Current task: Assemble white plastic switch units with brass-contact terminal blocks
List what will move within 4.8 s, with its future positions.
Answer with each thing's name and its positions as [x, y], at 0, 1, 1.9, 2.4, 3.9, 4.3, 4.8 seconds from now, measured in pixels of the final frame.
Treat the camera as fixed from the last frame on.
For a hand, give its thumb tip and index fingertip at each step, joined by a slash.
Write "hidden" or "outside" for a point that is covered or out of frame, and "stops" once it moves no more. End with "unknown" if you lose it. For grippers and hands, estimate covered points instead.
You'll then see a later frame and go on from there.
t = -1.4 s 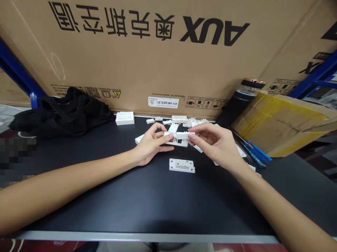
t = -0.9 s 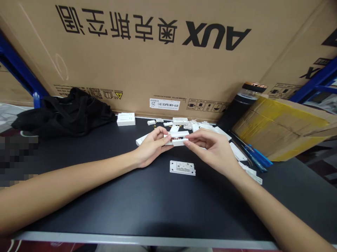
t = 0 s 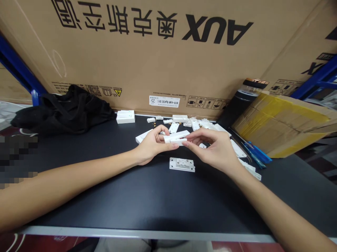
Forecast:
white rocker switch housing: [176, 138] [176, 143] [174, 140] [176, 150] [165, 136] stops
flat white plastic cover: hidden hidden hidden hidden [225, 131] [225, 132] [235, 121]
left hand: [178, 146]/[167, 137] [179, 149]/[177, 140] [177, 137]/[176, 137] [179, 151]/[168, 147] [166, 130]/[168, 133] stops
right hand: [184, 143]/[186, 141] [177, 151]/[181, 146] [228, 133]/[226, 136] [213, 126]/[212, 127] [220, 126]/[218, 128] [221, 131]/[218, 129] [237, 119]/[238, 117]

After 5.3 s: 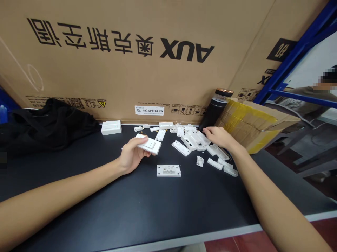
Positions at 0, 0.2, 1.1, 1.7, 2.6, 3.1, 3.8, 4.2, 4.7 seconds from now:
white rocker switch housing: [149, 144] [149, 145] [131, 132] [137, 137] [158, 146] [156, 149] [157, 152] stops
left hand: [148, 139]/[151, 142] [148, 139]/[151, 142] [131, 127]/[129, 128] [137, 131]/[138, 137] [161, 148]/[155, 148] [162, 150]/[154, 146] [162, 153]/[161, 141] [163, 154]/[161, 143] [164, 155]/[162, 145]
right hand: [203, 131]/[203, 136] [204, 135]/[201, 137] [205, 140]/[203, 141] [206, 140]/[205, 140] [186, 131]/[187, 135] [167, 146]/[168, 150] [166, 148]/[165, 150] [165, 150]/[163, 152] [165, 151]/[165, 154]

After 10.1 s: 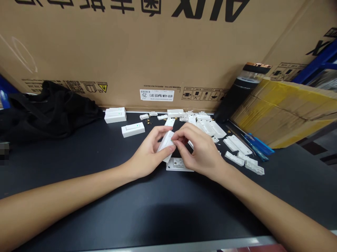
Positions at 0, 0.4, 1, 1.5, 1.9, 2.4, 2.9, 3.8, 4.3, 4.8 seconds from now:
white rocker switch housing: [166, 143] [166, 143] [167, 142] [168, 148] [168, 149] [167, 149] [167, 147] [150, 136] [139, 145] [154, 136]
small white terminal block: [144, 117] [144, 117] [144, 117] [144, 117] [149, 115] [154, 113] hidden hidden hidden hidden
left hand: [176, 145]/[173, 131] [175, 145]/[172, 130] [173, 142]/[171, 128] [175, 144]/[175, 134] [175, 144]/[175, 135] [174, 142]/[175, 135] [173, 141]/[174, 134] [159, 133]/[159, 127] [148, 152]/[151, 137] [139, 137]/[140, 123]
right hand: [178, 140]/[174, 143] [178, 140]/[173, 143] [178, 143]/[170, 144] [170, 117]/[161, 114] [147, 124]/[138, 122] [160, 126]/[154, 120] [160, 123]/[162, 122] [186, 129]/[184, 129] [183, 137]/[180, 138] [182, 138]/[181, 140]

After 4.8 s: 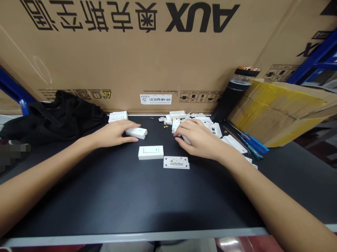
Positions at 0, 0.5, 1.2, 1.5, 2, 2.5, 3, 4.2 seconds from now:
white rocker switch housing: [136, 132] [148, 130] [197, 130] [192, 130] [181, 133] [182, 131] [179, 141] [181, 139]
white base plate with terminal block: [176, 162] [176, 162] [176, 162] [177, 163] [181, 164] [176, 163] [170, 153] [166, 160]
left hand: [138, 137]/[140, 124] [152, 134]/[148, 133] [171, 170]/[164, 159] [172, 168]/[171, 153] [173, 172]/[176, 147] [175, 171]/[175, 151] [171, 161]/[167, 143] [169, 164]/[168, 153]
right hand: [177, 138]/[177, 140] [174, 137]/[166, 124] [200, 121]/[202, 124] [197, 131]/[200, 123] [191, 139]/[190, 126] [191, 138]/[185, 123] [188, 153]/[187, 137] [188, 147]/[185, 138]

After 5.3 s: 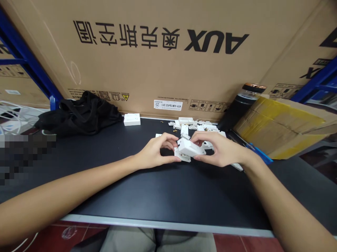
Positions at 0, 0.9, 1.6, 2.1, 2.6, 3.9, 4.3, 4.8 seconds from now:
white rocker switch housing: [190, 148] [184, 151] [183, 151] [182, 151] [178, 150] [133, 116] [138, 117] [138, 116]
left hand: [180, 162]/[177, 141] [179, 161]/[173, 141] [178, 159]/[175, 143] [178, 159]/[174, 141] [177, 151]/[178, 138] [137, 119]/[129, 119] [140, 128]/[137, 120] [139, 126]/[141, 119]
right hand: [195, 157]/[192, 149] [188, 161]/[189, 157] [190, 161]/[189, 157] [188, 160]/[188, 156] [185, 156]/[182, 153] [190, 135]/[200, 144] [195, 134]/[204, 142] [209, 128]/[215, 134]

